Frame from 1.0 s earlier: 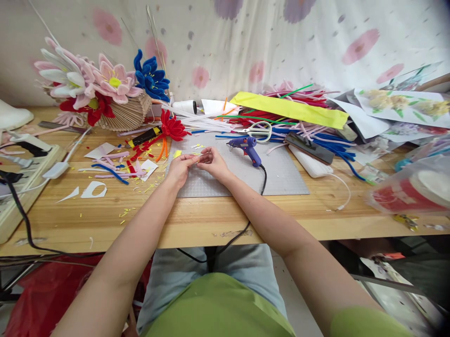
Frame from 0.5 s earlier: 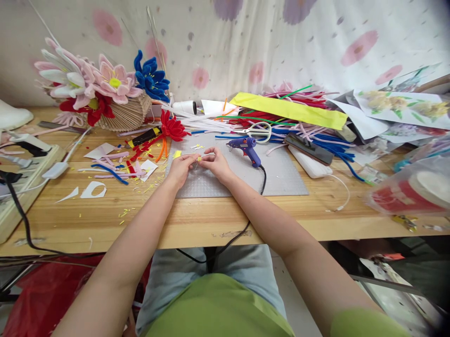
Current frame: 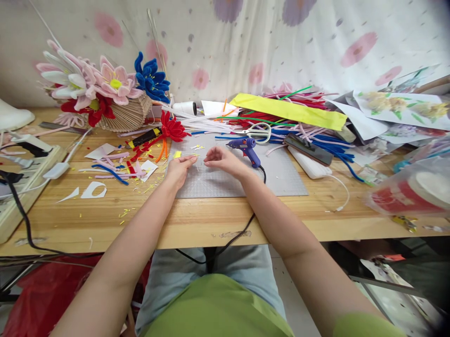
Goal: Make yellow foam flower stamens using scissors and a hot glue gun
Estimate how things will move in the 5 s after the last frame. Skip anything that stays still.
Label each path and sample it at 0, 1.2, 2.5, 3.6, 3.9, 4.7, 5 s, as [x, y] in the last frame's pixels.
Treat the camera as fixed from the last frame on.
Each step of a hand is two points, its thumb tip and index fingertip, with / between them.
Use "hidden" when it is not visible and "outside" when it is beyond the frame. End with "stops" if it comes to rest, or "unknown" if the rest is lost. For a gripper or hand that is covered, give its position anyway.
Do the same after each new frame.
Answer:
blue hot glue gun: [246, 146] [224, 155] [223, 155] [224, 155] [223, 155] [239, 145] [242, 145]
right hand: [205, 166]/[210, 157] [217, 165]/[221, 164] [216, 164]/[219, 164] [216, 163]/[218, 162] [216, 165]/[217, 163] [231, 151]/[236, 152] [232, 153]/[240, 149]

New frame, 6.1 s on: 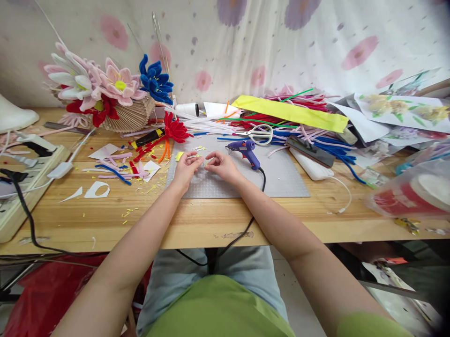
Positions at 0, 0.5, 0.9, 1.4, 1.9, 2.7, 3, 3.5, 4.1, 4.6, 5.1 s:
yellow-tipped stamen: [202, 160] [200, 164] [202, 165] [198, 159] [190, 152] [197, 150] stops
left hand: [206, 159]/[199, 154] [206, 162]/[191, 157] [208, 162]/[196, 155] [200, 159]/[187, 152] [192, 153]/[180, 135] unknown
right hand: [204, 167]/[206, 160] [202, 170]/[207, 159] [203, 168]/[209, 158] [209, 165]/[213, 157] [217, 161]/[220, 154] [217, 162]/[219, 155] [215, 158]/[218, 158] [215, 161]/[214, 160] [198, 160]/[198, 154] [197, 165]/[191, 155] [198, 164]/[193, 155]

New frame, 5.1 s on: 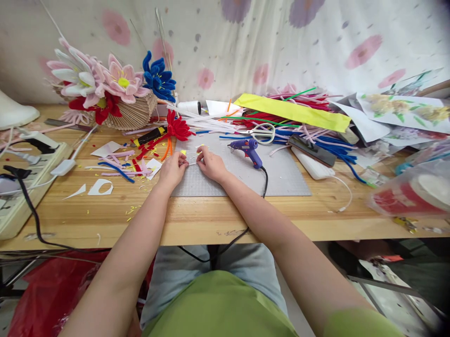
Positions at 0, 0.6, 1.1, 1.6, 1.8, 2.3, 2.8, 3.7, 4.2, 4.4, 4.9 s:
blue hot glue gun: [248, 147] [248, 147] [248, 147] [248, 147] [248, 147] [248, 147] [248, 147] [248, 147] [247, 145] [240, 148] [231, 158]
thin white stamen stem: [193, 164] [191, 164] [200, 161] [198, 162] [199, 163] [213, 154] [206, 161] [199, 163] [204, 163] stops
left hand: [186, 164]/[186, 159] [185, 166]/[187, 157] [198, 161]/[194, 151] [195, 162]/[190, 151] [196, 162]/[192, 151] [188, 165]/[186, 148] [182, 159]/[180, 145] [197, 165]/[197, 166] [202, 166]/[202, 167] stops
right hand: [200, 163]/[195, 154] [211, 159]/[214, 151] [204, 162]/[210, 153] [204, 165]/[208, 153] [202, 164]/[206, 154] [214, 153]/[220, 148] [206, 159]/[211, 153] [257, 120]/[260, 121] [237, 154]/[243, 155] [232, 157]/[236, 159] [223, 167]/[226, 166]

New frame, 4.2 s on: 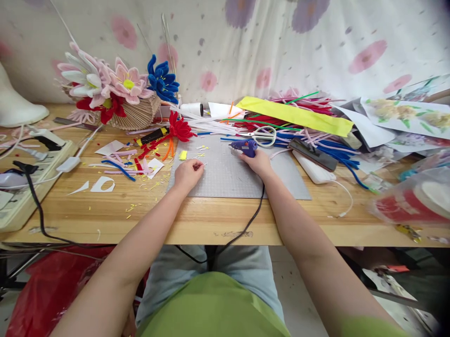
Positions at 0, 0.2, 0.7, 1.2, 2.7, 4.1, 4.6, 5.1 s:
blue hot glue gun: [247, 147] [241, 150] [231, 160] [229, 160] [230, 159] [248, 148] stops
thin white stamen stem: [205, 164] [205, 164] [205, 165] [204, 165] [206, 165] [167, 148] [167, 149] [179, 149]
small yellow foam piece: hidden hidden hidden hidden hidden hidden [182, 153] [194, 149]
left hand: [202, 166]/[203, 167] [201, 167]/[202, 167] [201, 167]/[201, 167] [202, 167]/[202, 168] [203, 167]/[202, 167] [166, 149]/[166, 149] [166, 148]/[166, 148] [177, 151]/[176, 151]
right hand: [238, 155]/[244, 156] [232, 159]/[236, 160] [223, 167]/[226, 167] [223, 168]/[224, 166] [223, 167]/[225, 164] [194, 156]/[190, 148] [186, 157]/[179, 150] [193, 150]/[194, 142]

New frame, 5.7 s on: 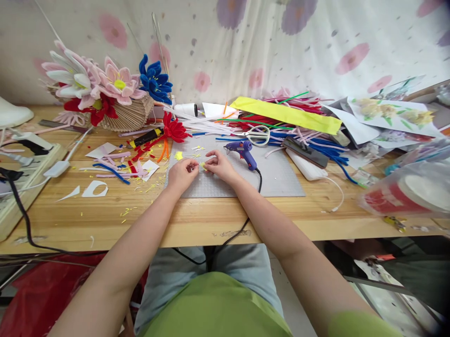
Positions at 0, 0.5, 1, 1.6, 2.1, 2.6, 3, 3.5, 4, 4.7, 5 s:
left hand: [197, 167]/[198, 167] [198, 169]/[199, 169] [199, 168]/[200, 168] [200, 165]/[198, 155] [200, 163]/[195, 154] [204, 166]/[197, 156] [204, 167]/[197, 156] [202, 166]/[197, 155] [202, 162]/[196, 154] [200, 160]/[185, 155] [201, 160]/[184, 157]

